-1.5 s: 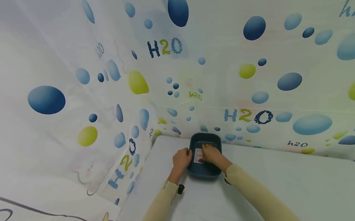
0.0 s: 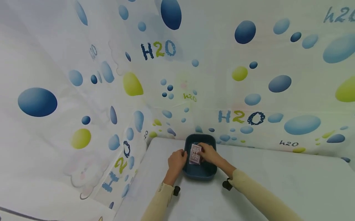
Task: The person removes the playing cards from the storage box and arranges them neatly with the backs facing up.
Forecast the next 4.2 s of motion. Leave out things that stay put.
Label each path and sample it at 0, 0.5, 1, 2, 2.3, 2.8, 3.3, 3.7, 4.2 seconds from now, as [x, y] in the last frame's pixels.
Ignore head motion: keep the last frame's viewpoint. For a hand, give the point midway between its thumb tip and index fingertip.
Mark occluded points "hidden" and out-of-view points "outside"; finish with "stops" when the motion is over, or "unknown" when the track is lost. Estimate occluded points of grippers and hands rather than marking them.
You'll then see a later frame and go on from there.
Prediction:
red-backed playing card: [195, 153] [211, 152] [232, 159] [233, 165] stops
right hand: [193, 150] [209, 148] [228, 154] [229, 161] [230, 161] [224, 147] [208, 143] [198, 146] [192, 152]

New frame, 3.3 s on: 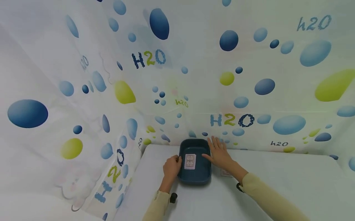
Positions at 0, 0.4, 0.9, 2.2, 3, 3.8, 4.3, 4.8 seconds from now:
red-backed playing card: [190, 161] [190, 161] [189, 162] [189, 159] [199, 157] [225, 163] [242, 167] [241, 168]
right hand: [201, 147] [192, 150] [187, 156] [187, 154] [198, 153] [224, 157] [239, 163] [237, 166]

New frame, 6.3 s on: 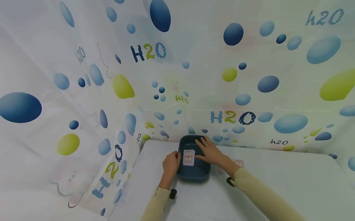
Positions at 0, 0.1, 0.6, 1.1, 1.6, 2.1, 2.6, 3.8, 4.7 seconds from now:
red-backed playing card: [189, 158] [189, 158] [189, 158] [188, 157] [187, 155] [188, 155] [191, 152] [237, 163] [253, 167]
right hand: [192, 149] [190, 149] [188, 150] [187, 154] [186, 151] [186, 151] [189, 149] [235, 159] [248, 164]

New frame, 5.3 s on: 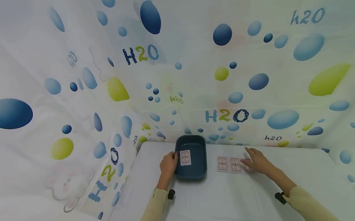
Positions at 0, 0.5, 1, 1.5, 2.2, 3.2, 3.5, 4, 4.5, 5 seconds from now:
red-backed playing card: [185, 158] [185, 158] [185, 158] [185, 158] [184, 156] [185, 155] [188, 156] [200, 157] [217, 159] [233, 160]
right hand: [239, 155] [210, 147] [186, 150] [181, 154] [182, 154] [183, 151] [186, 152] [197, 153] [214, 155] [230, 155]

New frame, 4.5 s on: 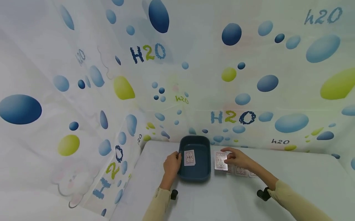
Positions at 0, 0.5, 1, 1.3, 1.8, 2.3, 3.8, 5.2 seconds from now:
red-backed playing card: [221, 161] [238, 163] [255, 166] [265, 168] [269, 168] stops
right hand: [219, 156] [235, 158] [251, 161] [260, 164] [262, 165] [263, 166] [209, 148] [186, 155]

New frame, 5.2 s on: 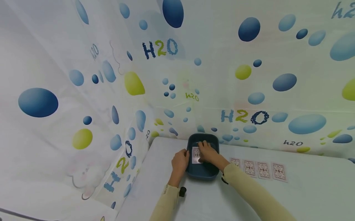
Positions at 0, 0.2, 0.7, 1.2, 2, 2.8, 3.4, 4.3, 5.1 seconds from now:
red-backed playing card: [196, 155] [197, 155] [197, 156] [205, 155] [239, 162] [272, 169] [298, 173] stops
right hand: [194, 153] [195, 152] [195, 151] [203, 150] [237, 157] [269, 164] [293, 169] [289, 160] [246, 150]

